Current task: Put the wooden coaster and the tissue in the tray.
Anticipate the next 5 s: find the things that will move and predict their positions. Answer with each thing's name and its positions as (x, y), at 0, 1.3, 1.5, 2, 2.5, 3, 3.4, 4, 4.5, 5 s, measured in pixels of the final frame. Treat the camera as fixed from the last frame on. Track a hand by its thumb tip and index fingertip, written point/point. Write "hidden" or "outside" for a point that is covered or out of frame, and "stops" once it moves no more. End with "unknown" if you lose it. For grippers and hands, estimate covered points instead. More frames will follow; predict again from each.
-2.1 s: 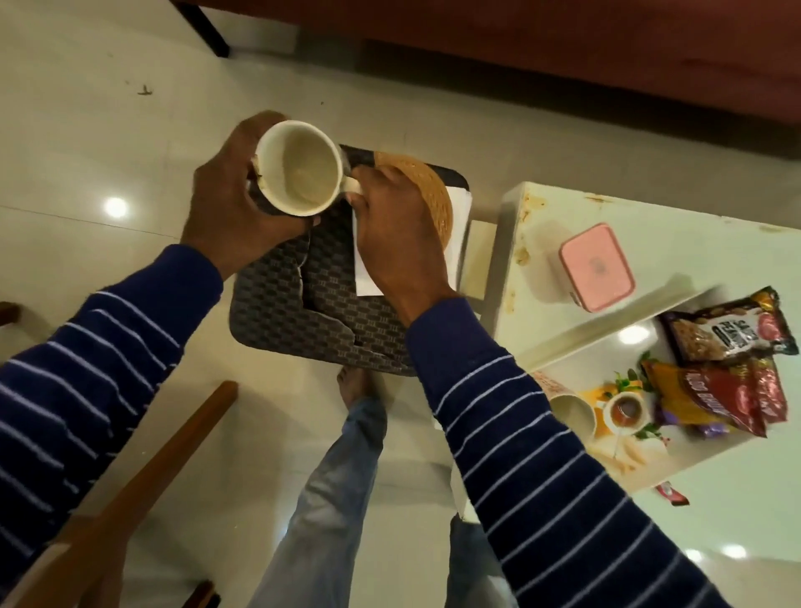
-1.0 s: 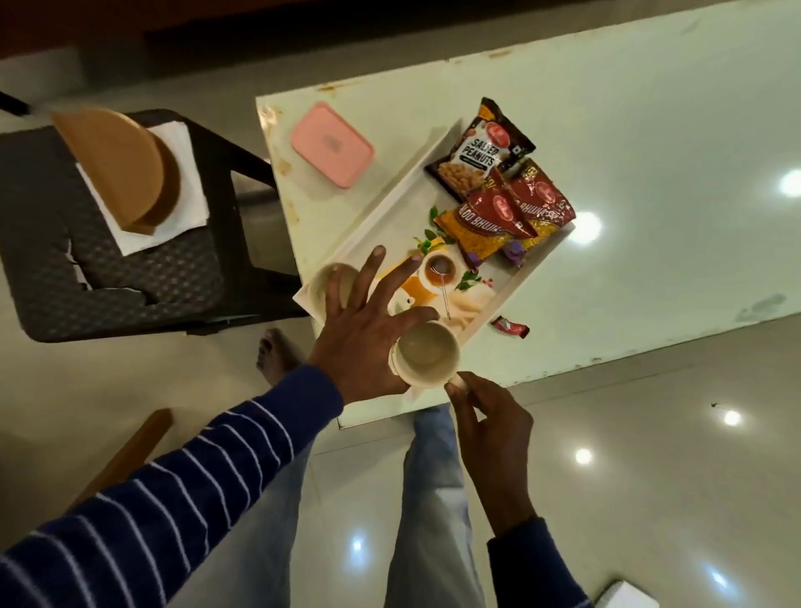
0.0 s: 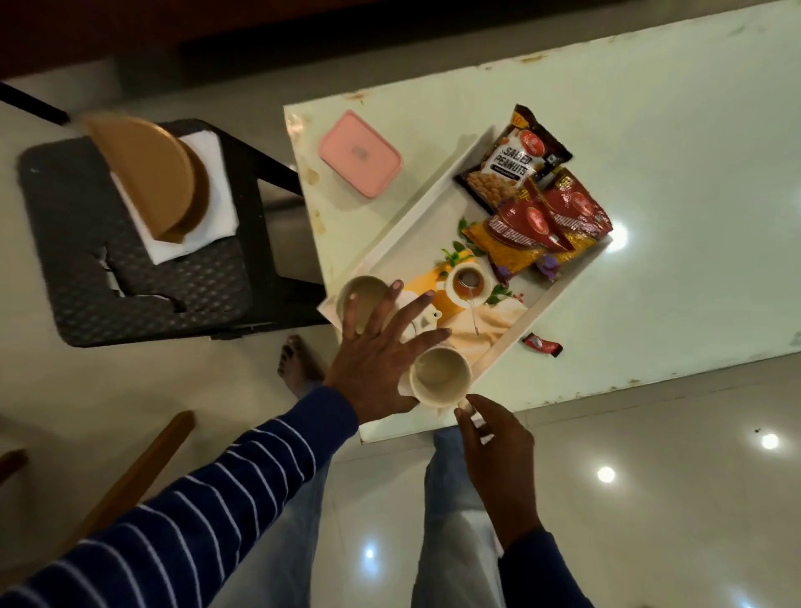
semicircular wooden holder: (153, 176) (136, 175) (84, 168) (259, 209) (463, 288) (468, 282) (465, 273) stops
white paper tissues: (200, 216) (200, 216) (200, 216) (200, 216) (200, 216) (200, 216) (200, 216) (200, 216) (191, 194) (195, 187)
left hand: (422, 400)/(441, 329) (117, 168)/(76, 121) (58, 178)/(17, 111) (215, 220)/(219, 129) (424, 279)/(440, 242) (432, 270)/(452, 231) (289, 221)/(279, 204) (160, 215)/(128, 231) (183, 211)/(153, 222) (163, 203)/(167, 190)
right hand: (457, 414)/(462, 396) (149, 200)/(166, 205) (117, 201)/(136, 201) (307, 271)/(311, 258) (480, 327)/(513, 299) (478, 322)/(512, 295) (469, 285)/(511, 244) (193, 161)/(217, 129) (194, 155)/(216, 126) (209, 154)/(217, 146)

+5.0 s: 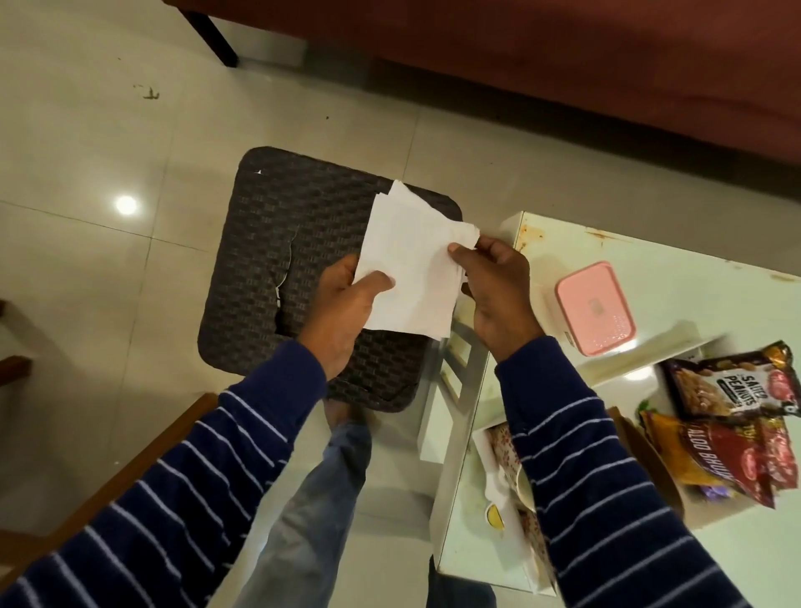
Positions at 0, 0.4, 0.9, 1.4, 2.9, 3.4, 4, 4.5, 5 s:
white floral mug: (574, 562) (574, 562) (574, 562) (574, 562) (574, 562) (574, 562) (559, 549) (566, 562) (787, 598)
semicircular wooden holder: (648, 461) (648, 461) (648, 461) (648, 461) (648, 461) (648, 461) (623, 481) (654, 498) outside
white paper tissues: (413, 262) (455, 293) (507, 343) (605, 453) (662, 502) (656, 494) (636, 477) (658, 492) outside
white serving tray with snacks: (638, 445) (638, 445) (638, 445) (638, 445) (638, 445) (638, 445) (617, 465) (646, 480) outside
left hand: (390, 280)/(392, 260) (427, 304)/(436, 268) (501, 344)/(523, 339) (656, 470)/(636, 446) (615, 412)/(640, 404) (461, 505)/(457, 488) (489, 498)/(511, 511) (528, 512)/(552, 524) (789, 509)/outside
right hand: (452, 245)/(458, 234) (491, 277)/(488, 264) (536, 395)/(544, 348) (607, 519)/(621, 463) (700, 545)/(722, 522) outside (767, 407)/(755, 407) outside/(786, 426) outside

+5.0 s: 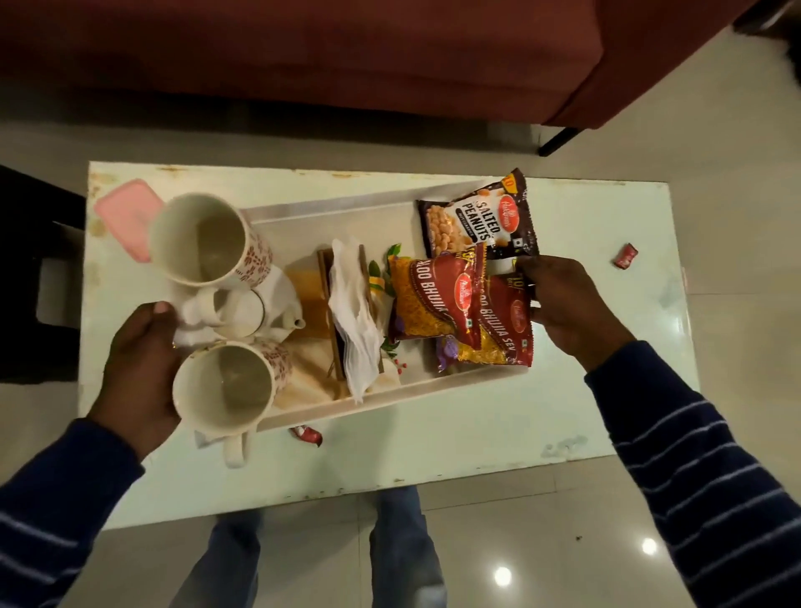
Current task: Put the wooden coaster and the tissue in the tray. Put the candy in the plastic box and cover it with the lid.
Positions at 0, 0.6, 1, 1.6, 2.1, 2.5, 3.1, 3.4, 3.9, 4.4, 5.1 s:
white floral mug: (230, 386) (384, 354) (384, 352) (370, 347) (365, 350) (362, 350) (386, 347) stops
semicircular wooden holder: (342, 321) (475, 322) (462, 320) (447, 320) (442, 322) (441, 320) (435, 311) stops
white paper tissues: (355, 317) (493, 321) (476, 317) (459, 318) (454, 319) (454, 318) (464, 316) stops
white serving tray with snacks: (353, 311) (486, 311) (471, 310) (455, 311) stops
pink plastic lid: (129, 218) (129, 218) (129, 218) (129, 218) (129, 218) (129, 218) (129, 218) (129, 218) (129, 218) (129, 230) (128, 245)
clear plastic box: (134, 223) (134, 223) (134, 223) (134, 223) (134, 223) (134, 223) (134, 223) (134, 223) (134, 223) (131, 240) (142, 271)
left hand: (170, 301)/(188, 312) (348, 289)/(362, 298) (359, 302)/(369, 311) (349, 298)/(357, 313) (346, 295)/(351, 313) (343, 291)/(347, 307) (260, 298)/(232, 296) (170, 280)/(103, 252) (113, 264)/(105, 169) (133, 263)/(121, 188) (138, 283)/(133, 229)
right hand: (518, 262)/(497, 269) (620, 294)/(603, 296) (583, 291)/(571, 293) (567, 293)/(554, 298) (561, 297)/(547, 300) (568, 296)/(553, 301) (527, 243)/(552, 228) (345, 234)/(378, 192) (137, 259)/(175, 202) (124, 270)/(154, 212) (159, 279)/(161, 224)

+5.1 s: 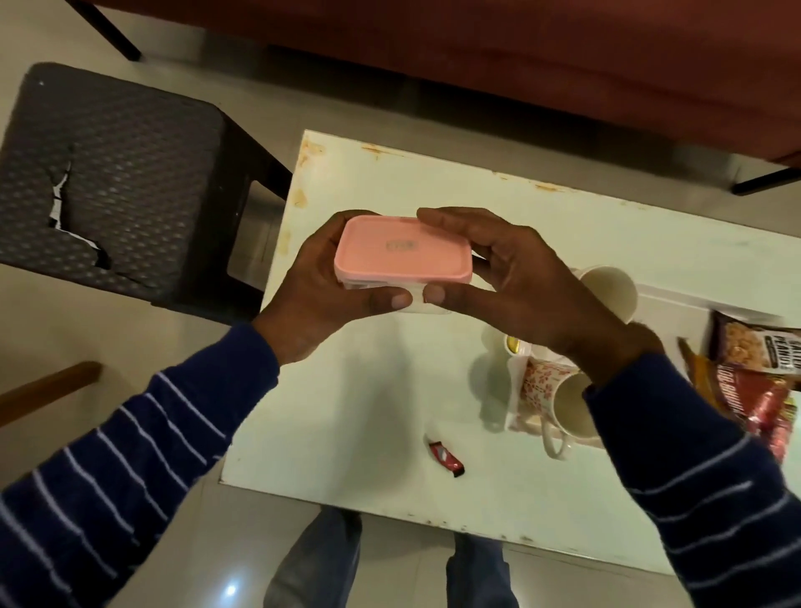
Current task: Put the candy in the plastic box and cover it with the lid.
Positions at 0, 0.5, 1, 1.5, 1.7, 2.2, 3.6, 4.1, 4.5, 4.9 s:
pink plastic lid: (403, 248) (488, 284) (492, 291) (518, 298) (503, 301) (476, 311) (431, 349) stops
clear plastic box: (403, 278) (493, 322) (491, 323) (502, 383) (477, 394) (411, 422) (381, 417) (403, 425) (461, 462) (636, 577)
red wrapped candy: (446, 458) (446, 458) (446, 458) (446, 458) (446, 458) (446, 458) hidden (421, 445) (475, 445) (647, 556)
left hand: (412, 296)/(392, 225) (507, 340)/(477, 256) (535, 361)/(516, 289) (504, 432)/(473, 293) (462, 443)/(446, 306) (412, 483)/(406, 380) (389, 466)/(361, 378) (421, 472)/(397, 383) (465, 523)/(452, 417) outside/(634, 519)
right hand: (431, 296)/(424, 226) (527, 329)/(509, 274) (533, 313)/(495, 273) (557, 267)/(554, 319) (537, 260)/(529, 303) (490, 277)/(476, 279) (450, 475)/(437, 449) (416, 456)/(426, 428) (575, 515)/(592, 488) outside

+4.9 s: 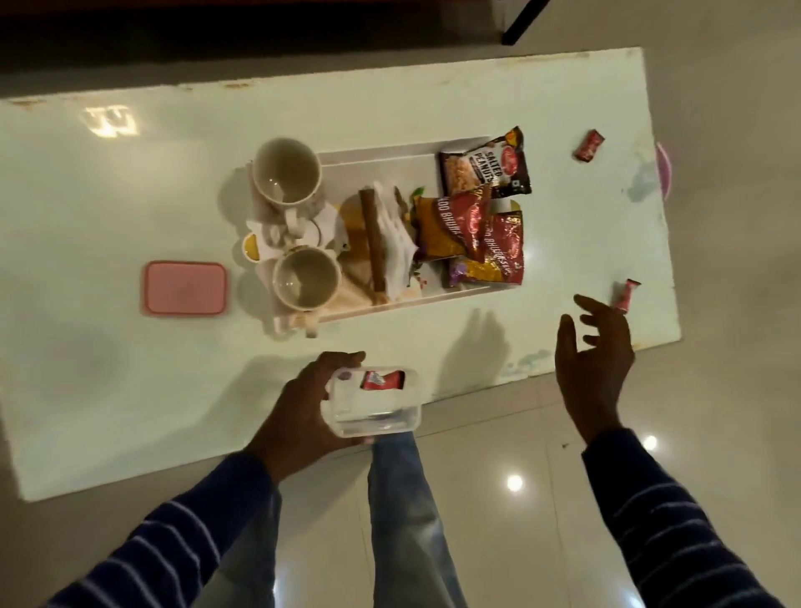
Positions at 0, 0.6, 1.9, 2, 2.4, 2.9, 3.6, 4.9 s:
pink plastic lid: (185, 288) (185, 288) (185, 288) (185, 288) (185, 288) (185, 288) (185, 288) (94, 293)
clear plastic box: (373, 400) (558, 331) (561, 290) (561, 288) (553, 286) (512, 306) (317, 388) (190, 413)
red wrapped candy: (383, 380) (566, 318) (569, 274) (568, 272) (561, 271) (529, 289) hidden (190, 395)
red wrapped candy: (626, 296) (624, 291) (561, 293) (561, 291) (554, 289) hidden hidden (211, 409)
red wrapped candy: (588, 145) (588, 145) (588, 145) (580, 141) (611, 169) (499, 308) (316, 383) (183, 423)
left hand: (379, 445)/(364, 355) (554, 369)/(553, 298) (564, 322)/(548, 258) (563, 320)/(548, 256) (555, 319)/(539, 255) (518, 338)/(495, 276) (335, 395)/(312, 355) (203, 455)/(171, 375)
right hand: (568, 318)/(581, 296) (625, 291)/(629, 274) (574, 164)/(573, 138) (579, 157)/(574, 144) (624, 178)/(615, 172) (520, 325)/(518, 305) (178, 305)/(165, 287) (75, 329)/(66, 253)

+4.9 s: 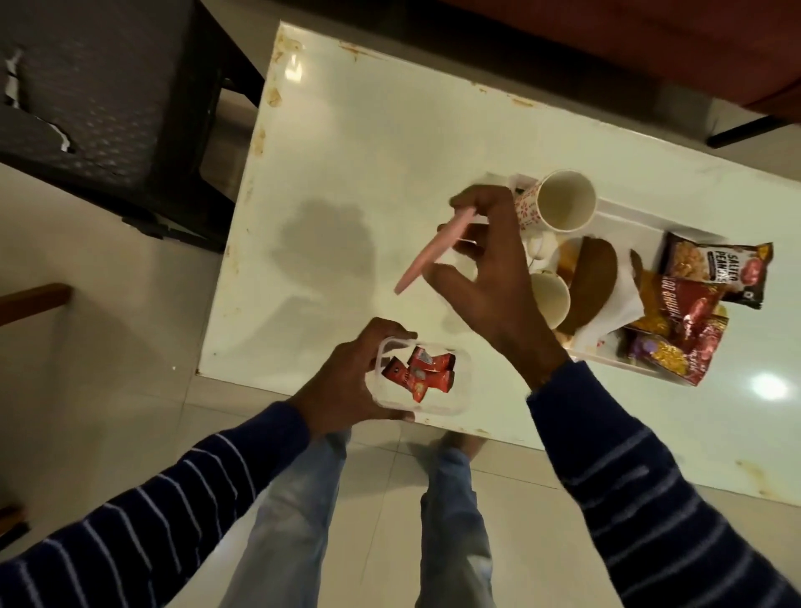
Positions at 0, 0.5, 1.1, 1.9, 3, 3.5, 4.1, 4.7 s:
pink plastic lid: (434, 249) (501, 361) (489, 374) (494, 370) (596, 379) (585, 385) (675, 387) outside
clear plastic box: (421, 375) (461, 374) (494, 401) (497, 410) (618, 425) (611, 429) (697, 434) outside
left hand: (421, 417)/(414, 335) (477, 418)/(462, 318) (490, 442)/(489, 338) (487, 376)/(479, 341) (621, 464)/(623, 379) (604, 466)/(629, 345) (709, 489)/(678, 370) outside
right hand: (430, 277)/(460, 215) (519, 411)/(538, 359) (503, 418)/(509, 360) (475, 450)/(528, 367) (605, 466)/(676, 364) (610, 466)/(631, 390) (718, 489)/(764, 413) outside

